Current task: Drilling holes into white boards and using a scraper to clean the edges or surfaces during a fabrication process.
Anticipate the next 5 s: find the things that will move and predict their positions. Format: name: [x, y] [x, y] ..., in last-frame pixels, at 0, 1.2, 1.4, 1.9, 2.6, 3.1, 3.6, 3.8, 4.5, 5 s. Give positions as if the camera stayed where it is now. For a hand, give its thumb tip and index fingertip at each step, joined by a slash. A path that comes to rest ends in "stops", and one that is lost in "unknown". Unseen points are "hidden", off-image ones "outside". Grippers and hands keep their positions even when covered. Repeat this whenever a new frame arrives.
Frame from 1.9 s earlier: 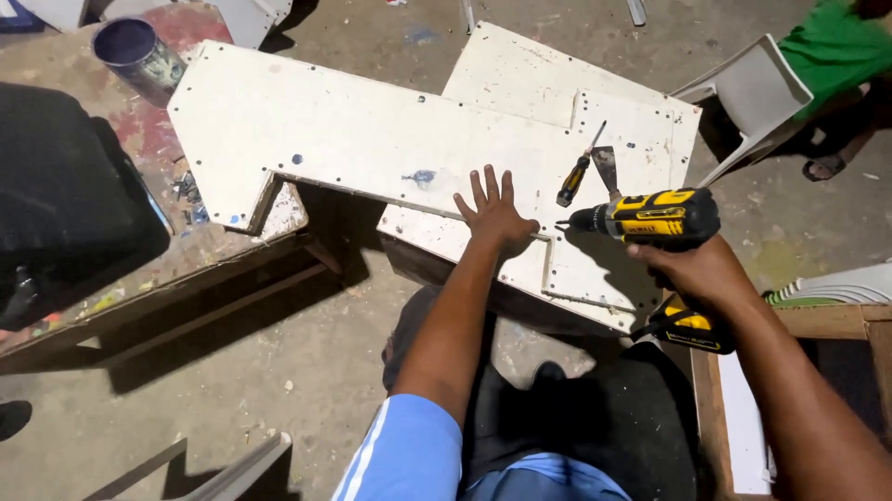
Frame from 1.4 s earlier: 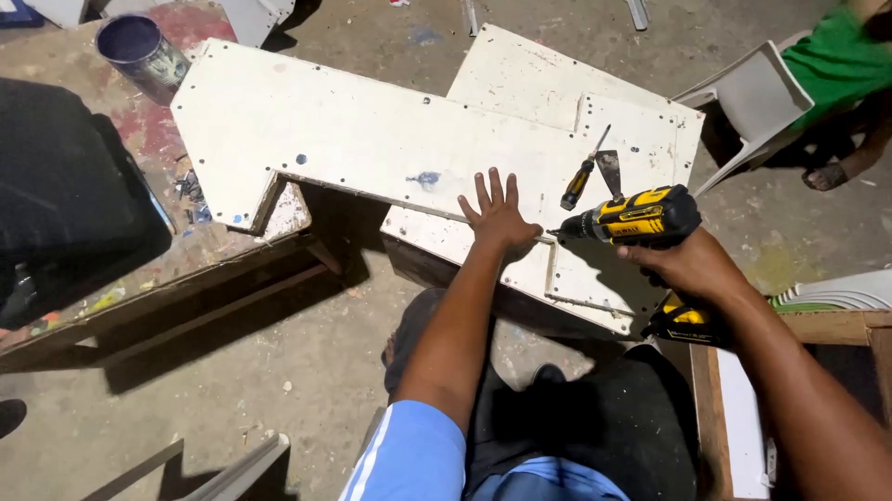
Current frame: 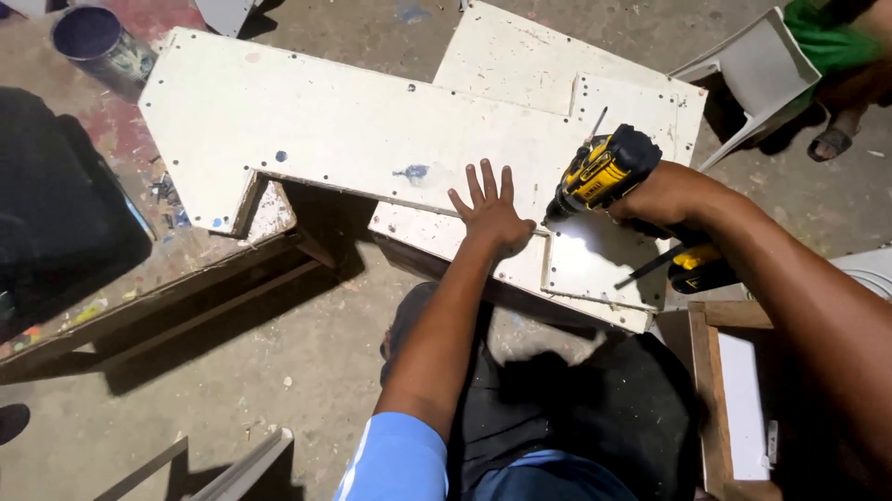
yellow and black cordless drill: [608, 173] [613, 175] [608, 169] [608, 174] [610, 175] [608, 172] [612, 171] [613, 170] [626, 173] [632, 179]
right hand: [613, 224]/[622, 219] [622, 223]/[618, 191] [611, 213]/[612, 189] [615, 222]/[627, 227] [617, 217]/[626, 224] [616, 218]/[625, 224] [622, 217]/[628, 222] [624, 217]/[632, 221] [631, 224]/[629, 225] [635, 229]/[635, 230]

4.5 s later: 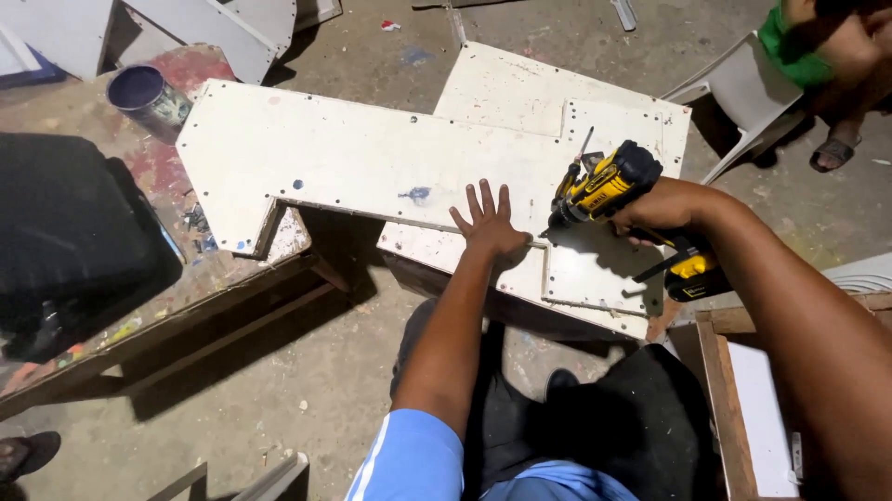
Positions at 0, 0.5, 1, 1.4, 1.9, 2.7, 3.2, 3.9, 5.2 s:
yellow and black cordless drill: [613, 185] [618, 189] [692, 215] [703, 224] [640, 198] [472, 186] [478, 178] stops
wooden-handled metal scraper: hidden [609, 177] [609, 177] [609, 177] [609, 177] [609, 177] [609, 182] [581, 255] [539, 232]
left hand: [529, 237]/[502, 188] [529, 237]/[502, 187] [534, 240]/[527, 205] [526, 243]/[533, 237] [475, 179]/[468, 192] [400, 170]/[410, 180] [413, 171]/[413, 170] [416, 180]/[410, 164] [422, 183]/[419, 168]
right hand: [620, 231]/[619, 232] [624, 235]/[625, 237] [681, 257]/[677, 242] [694, 269]/[694, 248] [663, 224]/[663, 170] [493, 176]/[467, 150] [600, 201]/[618, 179] [568, 247]/[570, 247] [539, 236]/[551, 240]

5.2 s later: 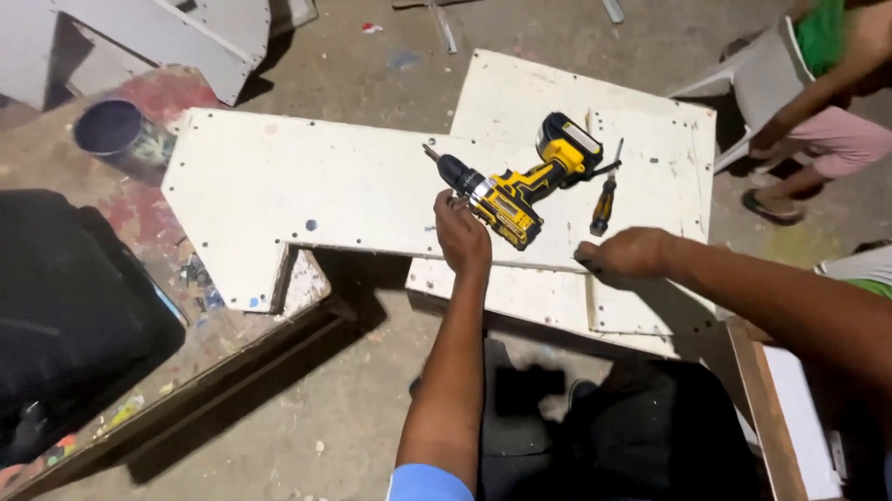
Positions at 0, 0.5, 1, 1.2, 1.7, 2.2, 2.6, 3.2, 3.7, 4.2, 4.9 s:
wooden-handled metal scraper: [602, 259] [583, 293] [632, 252] [616, 294] [668, 276] [642, 264] [633, 278] [608, 295] [642, 237] [635, 271] [627, 292]
right hand: [593, 259]/[601, 259] [588, 265]/[581, 275] [612, 262]/[600, 252] [593, 260]/[597, 260] [640, 243]/[633, 247] [614, 276]/[608, 262] [598, 285]/[596, 272] [584, 266]/[584, 275] [592, 252]/[597, 250] [592, 259]/[596, 263] [593, 269]/[591, 279]

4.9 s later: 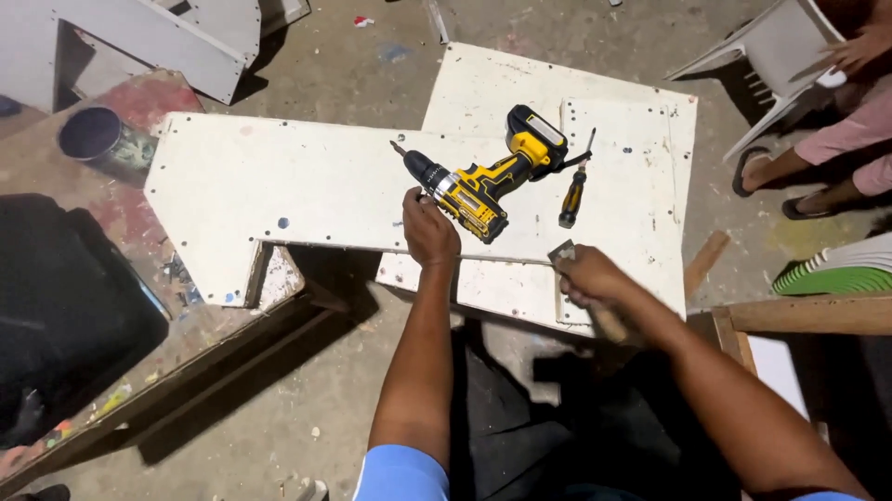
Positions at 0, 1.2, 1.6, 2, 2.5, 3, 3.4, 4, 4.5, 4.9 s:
yellow and black cordless drill: [479, 192] [483, 177] [612, 259] [613, 395] [625, 420] [620, 421] [622, 405] [619, 358] [628, 305] [630, 250]
wooden-handled metal scraper: [585, 287] hidden [612, 221] stops
left hand: [422, 199]/[417, 188] [418, 200]/[416, 190] [416, 205]/[415, 191] [529, 266]/[534, 269] [528, 291]/[536, 294] [532, 298]/[543, 305] [542, 295]/[551, 303] [558, 283]/[566, 271] [553, 267]/[552, 255] [537, 259]/[544, 260]
right hand: [556, 264]/[556, 273] [514, 181]/[489, 140] [624, 292]/[643, 232] [624, 395]/[625, 361] [632, 427]/[635, 385] [627, 426]/[633, 385] [633, 415]/[635, 381] [625, 388]/[633, 343] [631, 352]/[641, 330] [630, 304]/[647, 280]

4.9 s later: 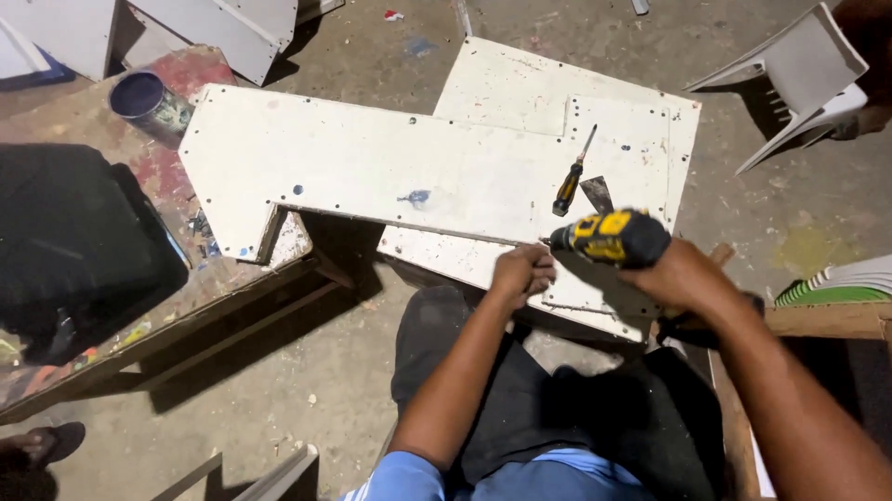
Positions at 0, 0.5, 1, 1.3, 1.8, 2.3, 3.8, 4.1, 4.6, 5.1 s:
yellow and black cordless drill: [617, 239] [600, 210] [605, 207] [605, 204] [598, 207] [583, 203] [737, 417] [729, 404] [681, 321] [660, 299]
left hand: [534, 247]/[541, 250] [609, 172]/[609, 170] [606, 170]/[610, 172] [609, 169]/[612, 171] [599, 168]/[606, 171] [582, 163]/[589, 166] [543, 275]/[534, 270] [546, 280]/[536, 277] [542, 280]/[540, 274] [547, 282]/[547, 279]
right hand: [610, 286]/[631, 268] [609, 260]/[616, 252] [620, 276]/[622, 253] [614, 272]/[620, 247] [605, 241]/[613, 235] [588, 237]/[603, 236] [698, 416]/[696, 421] [679, 418]/[688, 419] [649, 353]/[663, 329] [645, 331]/[650, 325]

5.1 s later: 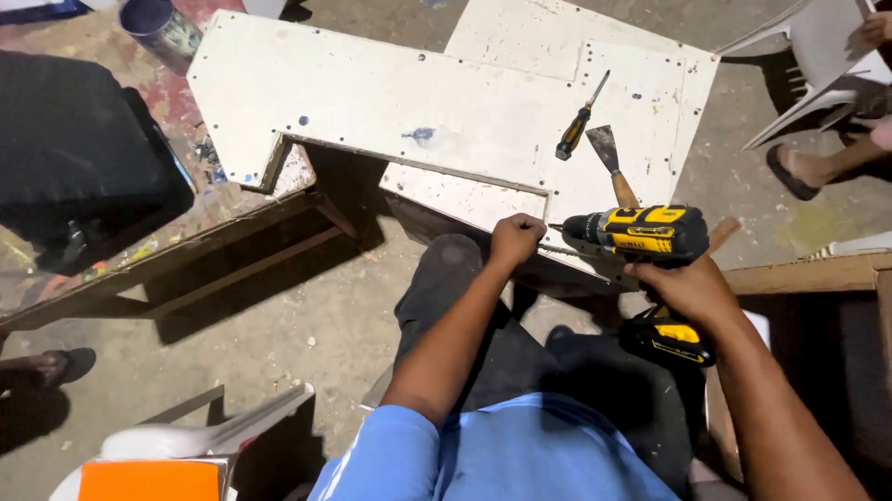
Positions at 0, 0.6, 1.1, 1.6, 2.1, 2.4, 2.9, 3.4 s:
yellow and black cordless drill: [648, 235] [605, 194] [618, 181] [616, 181] [618, 179] [621, 179] [618, 181] [633, 185]
right hand: [630, 266]/[636, 262] [620, 233]/[613, 206] [633, 226]/[635, 220] [629, 223]/[630, 224] [635, 225]/[639, 228] [637, 223]/[642, 227] [634, 227]/[646, 227] [643, 228]/[646, 231]

